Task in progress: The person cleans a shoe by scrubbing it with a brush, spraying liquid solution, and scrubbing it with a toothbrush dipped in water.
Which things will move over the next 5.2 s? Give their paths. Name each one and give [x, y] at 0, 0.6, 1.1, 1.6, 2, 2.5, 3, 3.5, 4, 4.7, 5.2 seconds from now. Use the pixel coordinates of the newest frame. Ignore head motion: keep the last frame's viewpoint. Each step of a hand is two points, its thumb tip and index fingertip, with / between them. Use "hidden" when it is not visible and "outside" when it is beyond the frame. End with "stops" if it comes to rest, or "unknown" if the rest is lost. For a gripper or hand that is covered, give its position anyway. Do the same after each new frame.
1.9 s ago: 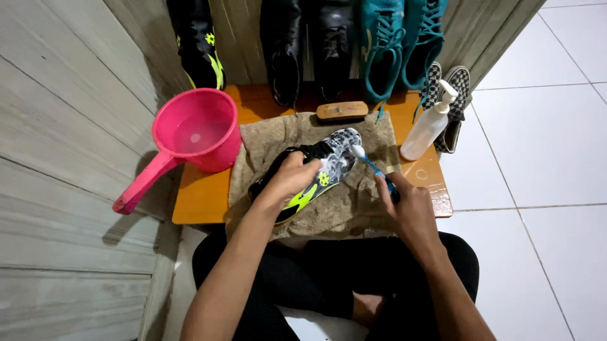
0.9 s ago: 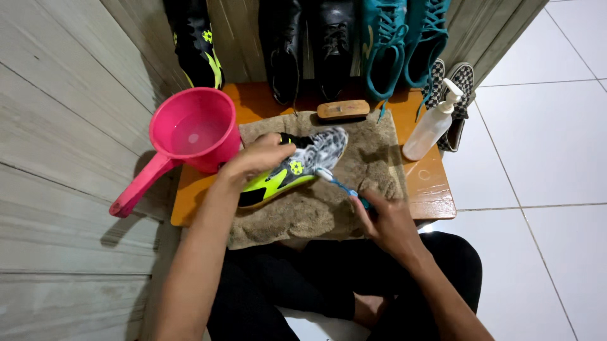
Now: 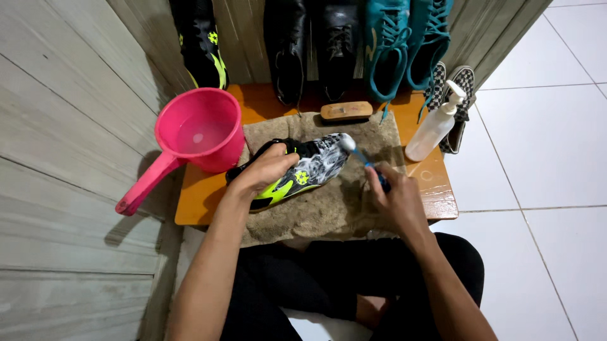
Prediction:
blue toothbrush: [366, 162] [355, 160] [355, 145] [366, 158] [362, 164] [361, 165] [365, 165] [366, 166] [356, 182] [340, 181] [348, 179]
left hand: [296, 160]/[289, 170] [305, 167]/[299, 178] [301, 168]/[293, 177] [301, 164]/[293, 173] [297, 160]/[291, 168] [297, 155]/[282, 161] [300, 154]/[282, 160] [299, 155]/[282, 158] [300, 156]/[283, 160] stops
right hand: [364, 173]/[366, 176] [352, 171]/[356, 177] [348, 161]/[352, 165] [356, 172]/[362, 174] [358, 174]/[361, 173] [359, 176]/[361, 177] [360, 176]/[362, 179] [363, 176]/[361, 179] [355, 189]/[357, 189] [347, 196]/[344, 183] [353, 186]/[351, 188]

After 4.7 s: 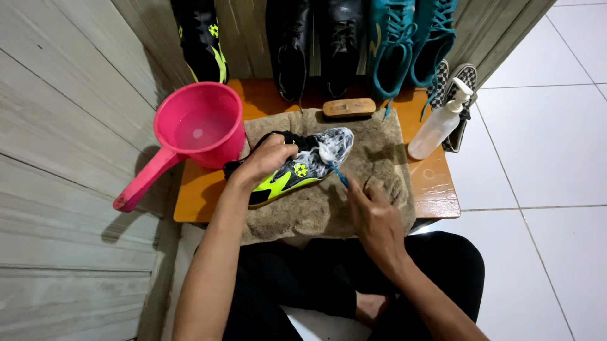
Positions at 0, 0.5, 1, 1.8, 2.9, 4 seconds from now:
blue toothbrush: [343, 178] [352, 177] [349, 176] [354, 162] [365, 163] [366, 157]
right hand: [351, 194]/[348, 180] [357, 184]/[354, 186] [350, 179]/[346, 186] [355, 167]/[360, 166] [360, 175]/[364, 175] [364, 165]/[369, 165]

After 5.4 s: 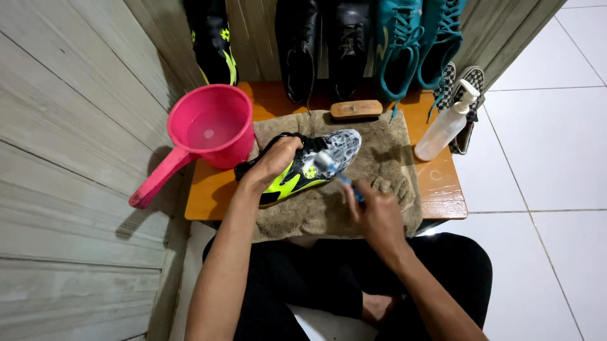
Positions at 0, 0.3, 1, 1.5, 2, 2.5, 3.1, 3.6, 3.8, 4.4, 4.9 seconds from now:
blue toothbrush: [343, 180] [347, 190] [335, 179] [328, 171] [328, 175] [340, 174] [351, 169] [356, 168] [355, 169] [360, 169] [374, 166]
left hand: [303, 146]/[308, 156] [311, 148]/[309, 160] [298, 158]/[302, 149] [288, 146]/[295, 151] [286, 143]/[290, 150] [285, 142]/[288, 150] [290, 148]/[292, 154] [290, 147]/[292, 151] [286, 146]/[289, 151] [291, 150]/[292, 156] [290, 149]/[291, 156]
right hand: [341, 196]/[346, 196] [351, 201]/[352, 199] [335, 192]/[338, 190] [328, 184]/[330, 180] [331, 186]/[331, 183] [338, 192]/[339, 190] [347, 181]/[350, 182] [352, 177]/[356, 183] [352, 182]/[354, 190] [357, 179]/[361, 181] [369, 181]/[368, 185]

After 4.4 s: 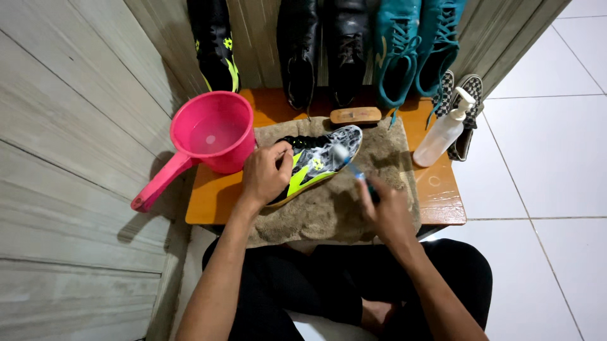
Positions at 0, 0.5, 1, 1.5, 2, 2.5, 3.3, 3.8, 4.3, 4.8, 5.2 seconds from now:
blue toothbrush: [358, 174] [372, 172] [378, 152] [381, 155] [381, 163] [378, 169] [384, 176] [386, 183] [381, 185] [319, 126] [255, 112]
left hand: [290, 155]/[292, 161] [289, 154]/[291, 161] [297, 162]/[297, 166] [291, 159]/[292, 164] [291, 159]/[291, 166] [290, 168]/[294, 163] [273, 151]/[262, 143] [267, 159]/[269, 158] [260, 154]/[267, 158] [261, 165]/[266, 162] [267, 157]/[272, 160]
right hand: [356, 184]/[359, 186] [367, 186]/[367, 190] [372, 167]/[373, 169] [376, 169]/[376, 171] [375, 175]/[376, 176] [376, 177]/[375, 178] [383, 187]/[384, 185] [379, 197]/[378, 198] [374, 198]/[375, 198] [324, 135]/[327, 128] [253, 118]/[259, 114]

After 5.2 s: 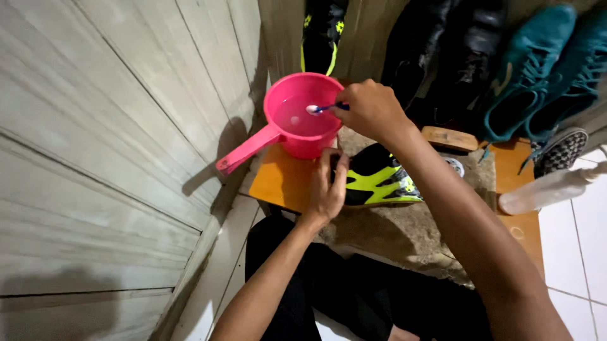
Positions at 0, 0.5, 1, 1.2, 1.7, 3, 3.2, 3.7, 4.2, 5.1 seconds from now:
black and neon yellow sports shoe: [391, 177] [384, 172] [379, 171] [378, 171] [381, 172] [382, 168] stops
blue toothbrush: [336, 106] [324, 104] [321, 97] [361, 102] [395, 200] [402, 193] [386, 201] [391, 201] [397, 206] [438, 195]
left hand: [343, 156]/[344, 158] [336, 155]/[339, 155] [325, 153]/[330, 152] [323, 155]/[330, 153] [320, 153]/[334, 157] [326, 156]/[333, 154] [327, 155]/[334, 153] [326, 152]/[330, 149] [324, 148]/[327, 144] [321, 153]/[330, 153]
right hand: [332, 112]/[338, 109] [321, 110]/[324, 108] [323, 105]/[326, 107] [364, 113]/[363, 114] [399, 211]/[401, 198] [393, 212]/[395, 199] [388, 216]/[390, 202] [390, 217]/[392, 203] [397, 221]/[401, 207] [429, 208]/[429, 198]

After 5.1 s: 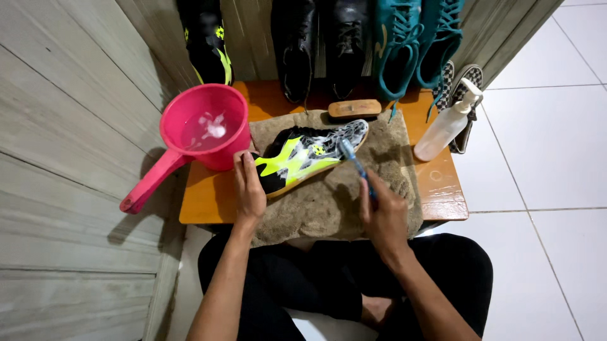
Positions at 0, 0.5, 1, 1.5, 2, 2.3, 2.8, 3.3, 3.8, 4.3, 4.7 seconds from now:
blue toothbrush: [361, 171] [376, 167] [380, 161] [366, 173] [355, 176] [356, 178] [336, 167] [329, 172] [309, 184] [296, 180] [306, 194]
left hand: [246, 158]/[258, 155] [246, 159]/[259, 158] [251, 158]/[261, 157] [252, 160]/[262, 158] [259, 160]/[264, 159] [258, 159]/[264, 158] [258, 159]/[264, 158] [255, 159]/[263, 158] [248, 158]/[260, 157] stops
right hand: [356, 185]/[355, 176] [369, 183]/[366, 175] [373, 174]/[373, 167] [370, 181]/[370, 174] [358, 183]/[360, 178] [358, 187]/[355, 184] [337, 181]/[334, 173] [323, 192]/[322, 182] [311, 200]/[308, 187] [296, 197]/[296, 183] [316, 206]/[313, 196]

